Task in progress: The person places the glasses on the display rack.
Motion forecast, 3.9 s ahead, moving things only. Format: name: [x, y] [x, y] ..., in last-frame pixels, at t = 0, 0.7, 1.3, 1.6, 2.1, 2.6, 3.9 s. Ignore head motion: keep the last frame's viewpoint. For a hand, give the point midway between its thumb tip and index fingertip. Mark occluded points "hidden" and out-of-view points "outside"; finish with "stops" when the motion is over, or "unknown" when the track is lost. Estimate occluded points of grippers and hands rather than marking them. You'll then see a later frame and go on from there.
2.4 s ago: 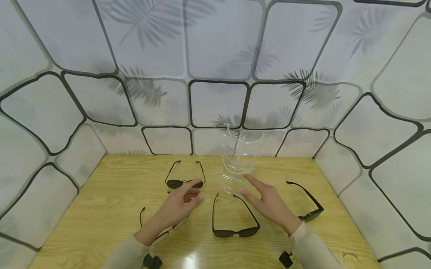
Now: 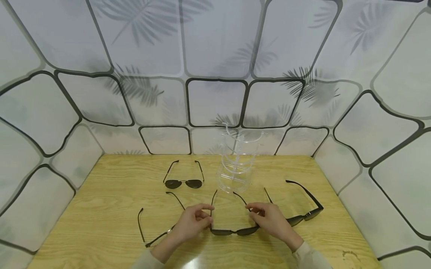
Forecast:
black rectangular sunglasses: [234, 232] [231, 217] [230, 202] [230, 197] [231, 189] [232, 183] [234, 176]
left hand: [213, 213] [213, 197] [214, 183] [215, 179] [216, 171] [218, 166] [221, 161]
right hand: [247, 209] [249, 197] [250, 187] [249, 183] [249, 177] [250, 172] [252, 166]

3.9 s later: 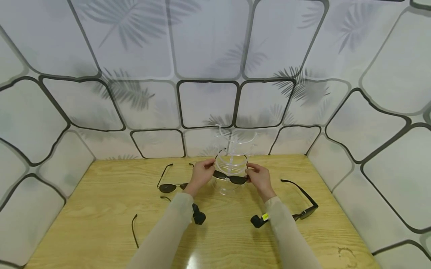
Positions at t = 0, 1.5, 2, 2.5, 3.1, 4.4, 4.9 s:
left hand: [215, 163] [198, 164] [179, 169] [160, 173] [156, 178] [159, 182] [159, 181]
right hand: [246, 167] [250, 167] [232, 172] [208, 174] [199, 177] [196, 181] [196, 180]

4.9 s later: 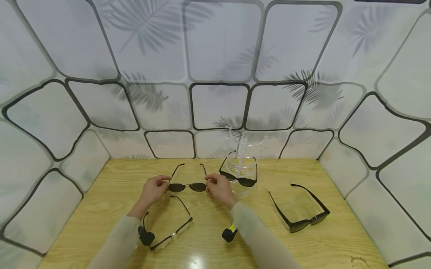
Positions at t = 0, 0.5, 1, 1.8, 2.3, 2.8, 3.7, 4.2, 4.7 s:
thin-framed aviator sunglasses: [187, 185] [188, 186] [191, 186] [202, 189] [209, 194] [219, 193] [233, 179] [235, 176] [236, 173]
left hand: [170, 181] [169, 180] [173, 179] [183, 179] [191, 182] [202, 180] [215, 168] [217, 163] [218, 163]
right hand: [206, 180] [206, 179] [211, 179] [224, 183] [232, 191] [243, 191] [255, 178] [256, 174] [257, 172]

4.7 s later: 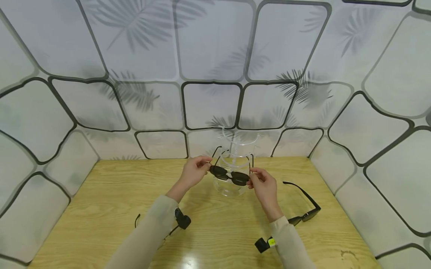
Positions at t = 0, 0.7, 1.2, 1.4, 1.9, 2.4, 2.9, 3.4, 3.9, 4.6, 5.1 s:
left hand: [211, 162] [212, 160] [213, 158] [213, 159] [214, 160] [214, 161] [214, 162] [214, 162] [214, 161] [213, 161] [195, 170]

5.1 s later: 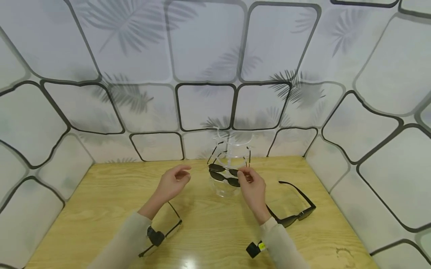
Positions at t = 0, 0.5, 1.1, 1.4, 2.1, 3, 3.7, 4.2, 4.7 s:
clear-lens eyeglasses: [162, 239] [162, 239] [162, 239] [162, 239] [162, 239] [162, 239] [162, 239] [164, 233] [175, 224]
left hand: [191, 171] [161, 184] [141, 205] [134, 215] [134, 229] [139, 238] [139, 237] [141, 227] [151, 214]
right hand: [238, 171] [215, 181] [197, 191] [190, 196] [180, 207] [177, 216] [177, 216] [181, 211] [192, 203]

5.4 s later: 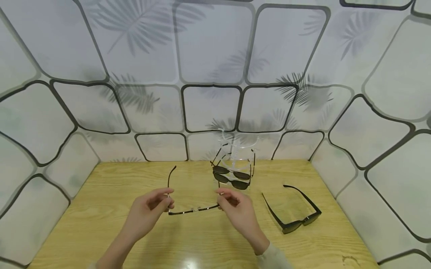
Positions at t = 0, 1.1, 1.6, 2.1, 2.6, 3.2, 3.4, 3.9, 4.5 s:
clear-lens eyeglasses: [195, 210] [220, 194] [226, 181] [230, 172] [232, 165] stops
left hand: [174, 194] [203, 172] [211, 160] [215, 150] [216, 147] stops
right hand: [216, 195] [244, 187] [250, 177] [252, 166] [253, 161] stops

